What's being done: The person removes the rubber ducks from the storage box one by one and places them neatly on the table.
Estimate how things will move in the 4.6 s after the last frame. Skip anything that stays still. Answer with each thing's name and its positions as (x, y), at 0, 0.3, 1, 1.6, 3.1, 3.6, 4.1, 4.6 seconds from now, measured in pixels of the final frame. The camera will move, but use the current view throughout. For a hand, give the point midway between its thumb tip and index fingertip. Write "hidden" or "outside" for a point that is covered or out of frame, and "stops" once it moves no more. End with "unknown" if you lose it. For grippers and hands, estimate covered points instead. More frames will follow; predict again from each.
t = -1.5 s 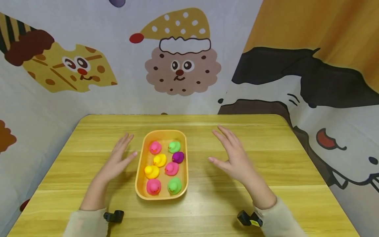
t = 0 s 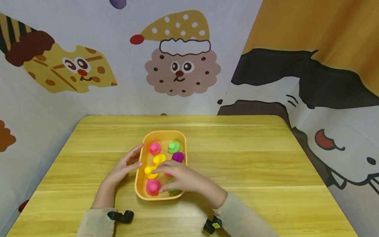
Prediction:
pink rubber duck: (153, 188) (153, 188) (153, 188) (153, 188) (168, 165) (181, 152) (192, 144) (195, 144)
right hand: (156, 184) (154, 186) (153, 189) (153, 189) (168, 165) (183, 151) (194, 144) (197, 143)

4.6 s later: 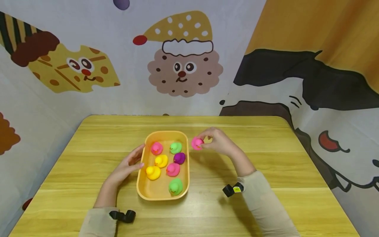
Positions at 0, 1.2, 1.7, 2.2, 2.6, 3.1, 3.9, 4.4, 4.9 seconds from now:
right hand: (199, 144) (199, 149) (200, 150) (200, 150) (199, 145) (191, 152) (178, 173) (175, 182) (174, 187)

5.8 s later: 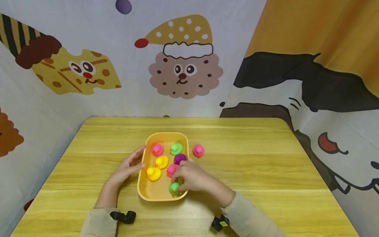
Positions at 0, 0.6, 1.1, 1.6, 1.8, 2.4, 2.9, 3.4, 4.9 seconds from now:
green rubber duck: (175, 188) (175, 185) (176, 178) (180, 170) (183, 167) (193, 157) (202, 152) (207, 149) (211, 152)
right hand: (175, 190) (175, 186) (178, 180) (182, 173) (184, 170) (196, 160) (205, 153) (211, 151) (213, 153)

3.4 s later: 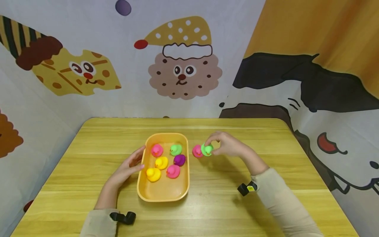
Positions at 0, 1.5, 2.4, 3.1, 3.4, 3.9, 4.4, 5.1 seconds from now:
right hand: (210, 151) (212, 153) (212, 151) (206, 145) (200, 148) (186, 158) (177, 167) (172, 171)

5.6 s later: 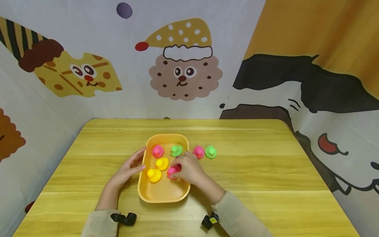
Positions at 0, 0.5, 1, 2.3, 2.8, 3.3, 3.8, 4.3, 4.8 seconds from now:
pink rubber duck: (174, 172) (174, 172) (175, 171) (186, 158) (196, 154) (206, 151) (213, 148) (219, 148) (222, 148)
right hand: (171, 174) (171, 174) (172, 172) (185, 160) (198, 156) (207, 152) (214, 150) (221, 149) (225, 149)

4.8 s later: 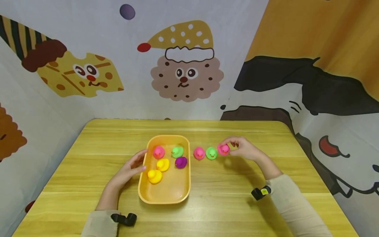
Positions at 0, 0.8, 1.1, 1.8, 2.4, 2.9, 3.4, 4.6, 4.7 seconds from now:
right hand: (226, 150) (227, 154) (226, 154) (226, 155) (226, 150) (219, 145) (203, 148) (162, 167) (160, 168)

